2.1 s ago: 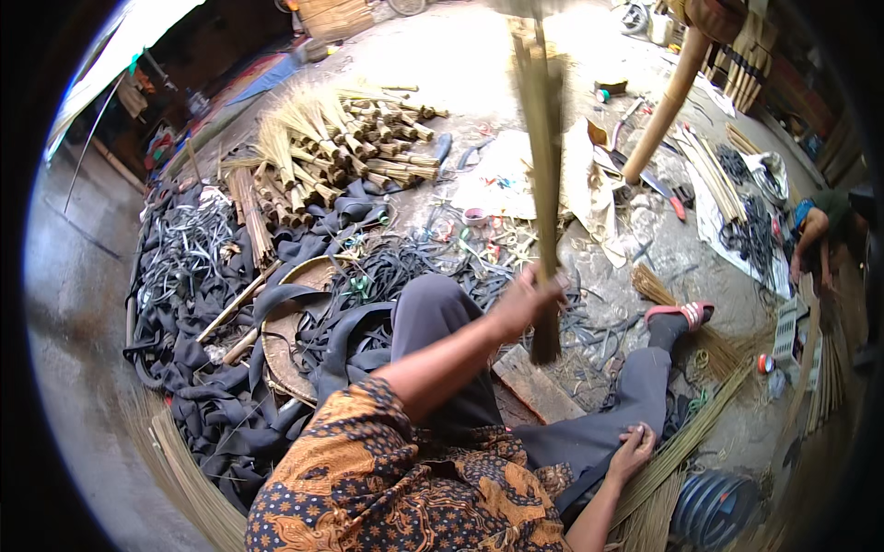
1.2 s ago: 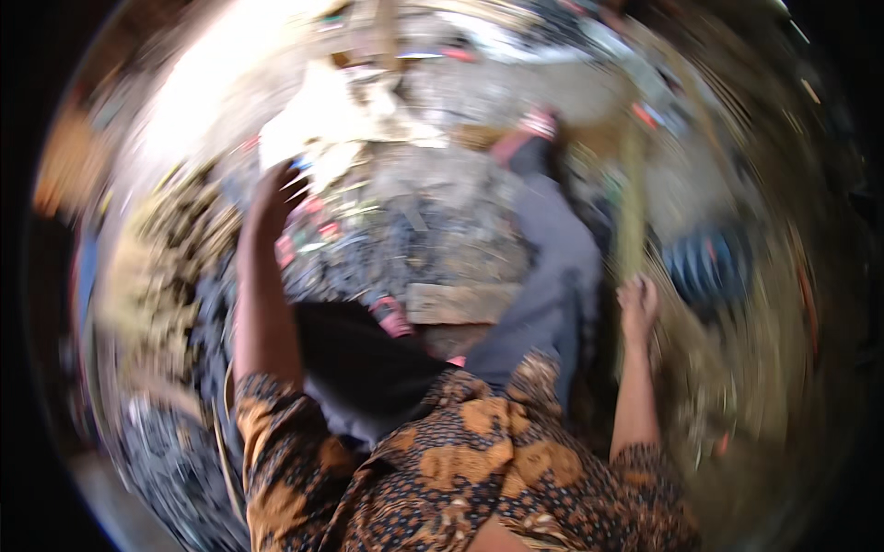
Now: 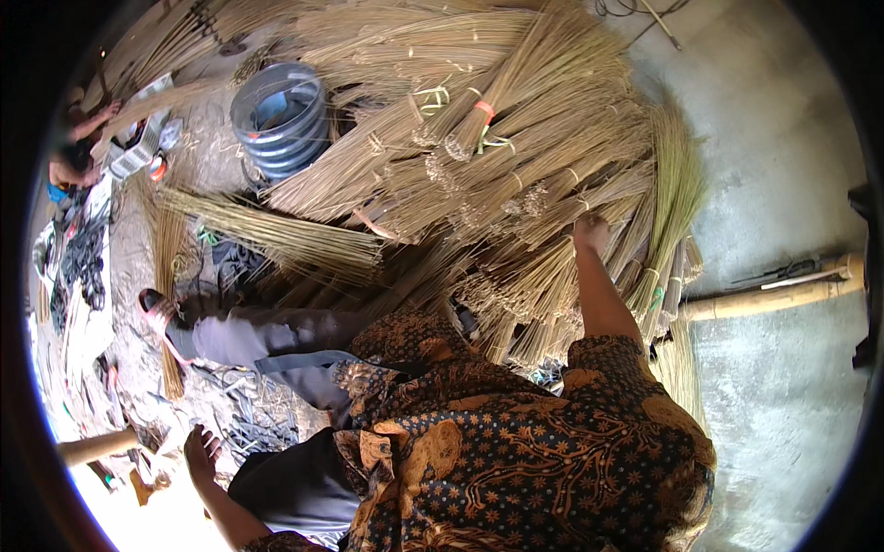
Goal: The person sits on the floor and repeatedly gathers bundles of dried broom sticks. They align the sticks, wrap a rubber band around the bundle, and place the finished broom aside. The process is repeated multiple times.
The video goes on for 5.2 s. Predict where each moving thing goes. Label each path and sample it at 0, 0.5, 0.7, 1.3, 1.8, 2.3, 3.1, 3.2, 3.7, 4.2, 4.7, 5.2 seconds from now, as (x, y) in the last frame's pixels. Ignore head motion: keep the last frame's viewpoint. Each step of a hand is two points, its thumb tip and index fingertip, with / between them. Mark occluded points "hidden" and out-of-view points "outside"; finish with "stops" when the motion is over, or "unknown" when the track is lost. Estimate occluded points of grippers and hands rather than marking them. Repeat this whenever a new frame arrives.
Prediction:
brown stick bundle with blue tie: (637, 232) (637, 232) (637, 232) (637, 232) (643, 230) (642, 193) (568, 87) (579, 89) (581, 153) (570, 160) stops
green broom stick bundle: (673, 207) (673, 207) (673, 207) (673, 207) (673, 207) (673, 207) (673, 207) (673, 207) (673, 207) (672, 219) (670, 194) (587, 150)
left hand: (195, 425)/(201, 426) (197, 444)/(204, 444) (197, 444)/(205, 444) (200, 450)/(207, 452) (199, 451)/(207, 452) (200, 453)/(206, 453) (208, 462)/(213, 463) (209, 465)/(215, 467) (206, 461)/(213, 460) (206, 455)/(213, 457) (206, 460)/(213, 464) (209, 467)/(215, 469)
right hand: (581, 213)/(589, 219) (557, 236)/(572, 241) (565, 232)/(568, 241) (596, 276)/(614, 293) (620, 263)/(608, 264) (591, 245)/(601, 252) (518, 160)/(524, 150) (528, 135)/(533, 135) (537, 178)/(553, 172) (630, 291)/(645, 305) (631, 227)/(625, 229) (511, 151)/(513, 153)

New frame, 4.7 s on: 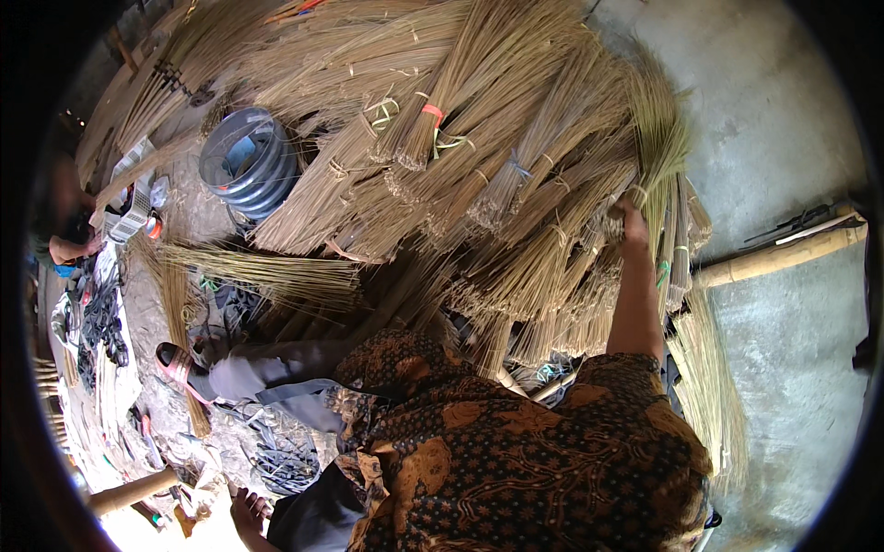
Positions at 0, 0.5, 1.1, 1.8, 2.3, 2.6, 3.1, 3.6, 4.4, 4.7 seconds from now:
green broom stick bundle: (653, 159) (510, 138) (169, 418) (137, 444) (114, 302) (159, 382) outside (227, 479) (243, 461) (240, 471)
left hand: (237, 488)/(245, 490) (240, 493)/(247, 494) (140, 424)/(143, 393) (102, 437)/(105, 412) (225, 419)/(210, 412) (229, 519)/(220, 518) (254, 518)/(258, 524) (300, 427)/(312, 426) (305, 436)/(310, 431) (300, 440)/(309, 441)
right hand: (621, 201)/(616, 203) (454, 152)/(463, 152) (237, 443)/(222, 407) (194, 463)/(177, 439) (131, 376)/(128, 354) (262, 136)/(261, 139) (202, 404)/(202, 393) (291, 444)/(308, 433) (300, 425)/(306, 412) (293, 430)/(301, 425)

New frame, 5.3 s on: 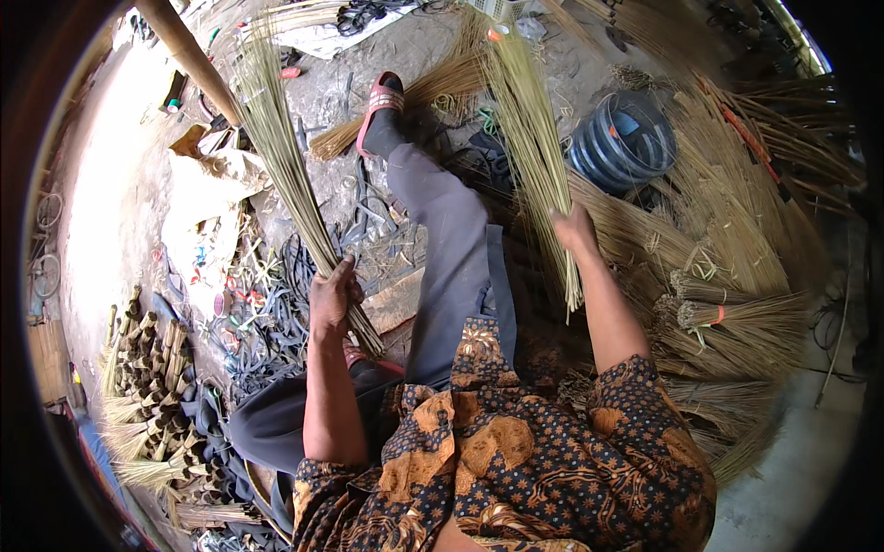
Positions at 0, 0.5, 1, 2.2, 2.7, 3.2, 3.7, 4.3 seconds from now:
green broom stick bundle: (294, 186) (407, 166) (343, 179) (302, 162) (418, 129) (401, 140) (382, 75) (254, 150)
left hand: (348, 257)/(347, 274) (423, 283)/(409, 287) (395, 265)/(391, 247) (418, 267)/(413, 250) (427, 270)/(418, 272) (439, 284)/(429, 283) (385, 264)/(368, 255) (266, 250)/(256, 251)
right hand: (551, 209)/(564, 205) (425, 140)/(413, 109) (330, 253)/(325, 245) (357, 263)/(357, 250) (373, 186)/(368, 174) (361, 193)/(349, 193) (329, 180)/(326, 183) (327, 178)/(331, 183)

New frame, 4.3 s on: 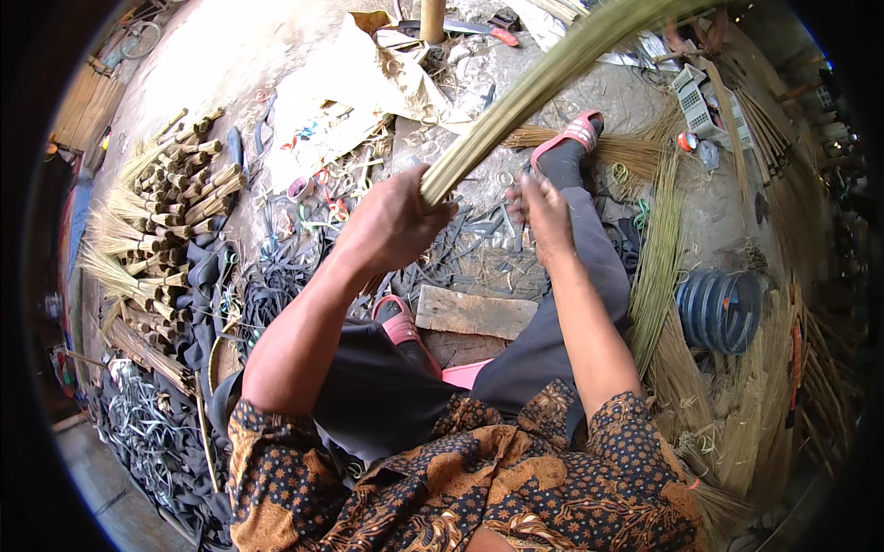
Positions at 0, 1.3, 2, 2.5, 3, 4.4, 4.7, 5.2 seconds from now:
green broom stick bundle: (511, 110) (549, 125) (589, 158) (602, 134) (642, 312) (578, 108) (626, 177) (624, 192)
black rubber strip: hidden (502, 233) (484, 207) (502, 240) (523, 329) (472, 235) (511, 248) (503, 244)
left hand: (452, 210)/(434, 199) (455, 210)/(433, 201) (475, 220)/(465, 198) (489, 234)/(471, 223) (532, 394)/(514, 377) (487, 208)/(460, 205) (513, 290)/(505, 276) (513, 280)/(492, 268)
right hand: (523, 178)/(516, 180) (511, 244)/(507, 225) (489, 207)/(498, 197) (543, 295)/(545, 298) (521, 304)/(528, 286) (501, 320)/(504, 321) (553, 286)/(555, 290) (538, 267)/(540, 254)

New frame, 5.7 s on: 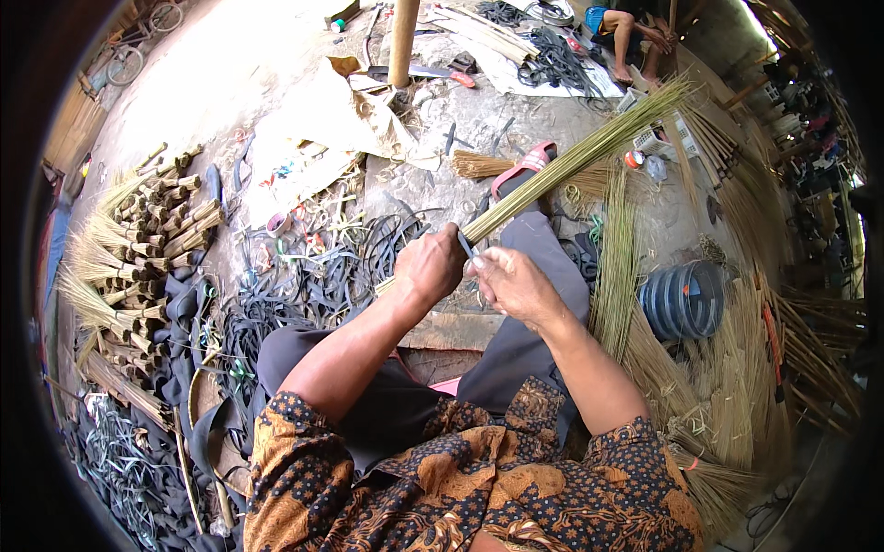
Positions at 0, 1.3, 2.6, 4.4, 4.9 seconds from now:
green broom stick bundle: (546, 179) (592, 202) (524, 113) (428, 110) (433, 134)
black rubber strip: (467, 244) (491, 250) (478, 194) hidden hidden
left hand: (458, 252)/(446, 243) (497, 270)/(479, 252) (481, 195)/(478, 190) (495, 176)/(481, 199) (520, 173)/(509, 196)
right hand: (477, 255)/(474, 274) (526, 257)/(526, 245) (496, 218)/(511, 207) (447, 298)/(461, 291) (462, 339)/(465, 327)

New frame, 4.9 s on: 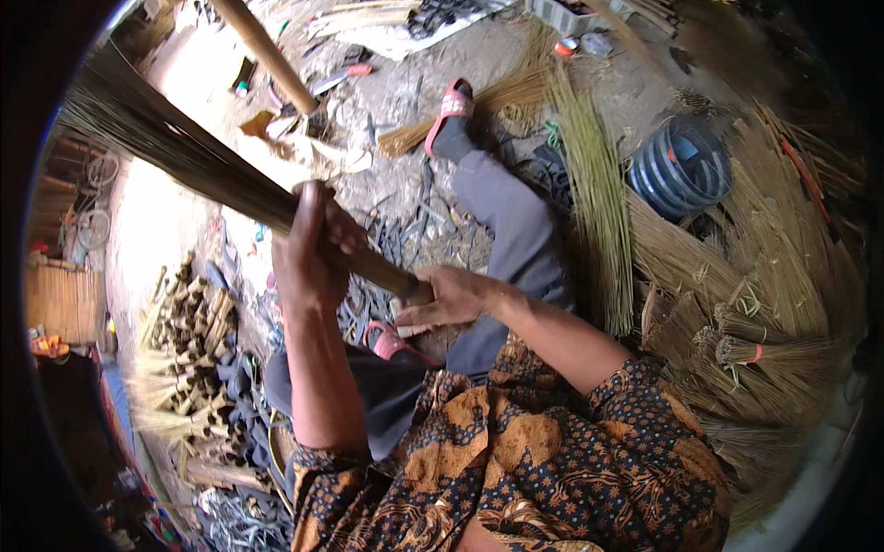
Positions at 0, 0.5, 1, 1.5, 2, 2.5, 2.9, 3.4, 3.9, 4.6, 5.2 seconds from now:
green broom stick bundle: (249, 193) (342, 199) (307, 218) (310, 186) (172, 302) (150, 448) hidden hidden hidden hidden hidden
loose bunch of green sticks: (597, 200) (597, 200) (597, 200) (597, 200) (597, 200) (597, 200) (597, 200) (597, 200) (604, 176) (608, 195) (433, 196)
left hand: (306, 181)/(327, 197) (434, 254)/(431, 277) (431, 255)/(430, 271) (400, 236)/(387, 222) (235, 289)/(243, 293) (165, 397)/(171, 393) (213, 220)/(225, 210) (271, 225)/(275, 225) (258, 248)/(262, 249) (271, 242)/(274, 244) (478, 207)/(490, 204)
right hand: (406, 323)/(414, 308) (516, 240)/(516, 242) (503, 245)/(512, 242) (427, 292)/(427, 272) (480, 261)/(479, 260) (476, 270)/(476, 266) (557, 228)/(551, 222) (620, 270)/(648, 264) (596, 270)/(625, 256) (602, 266)/(607, 261) (497, 288)/(473, 269)

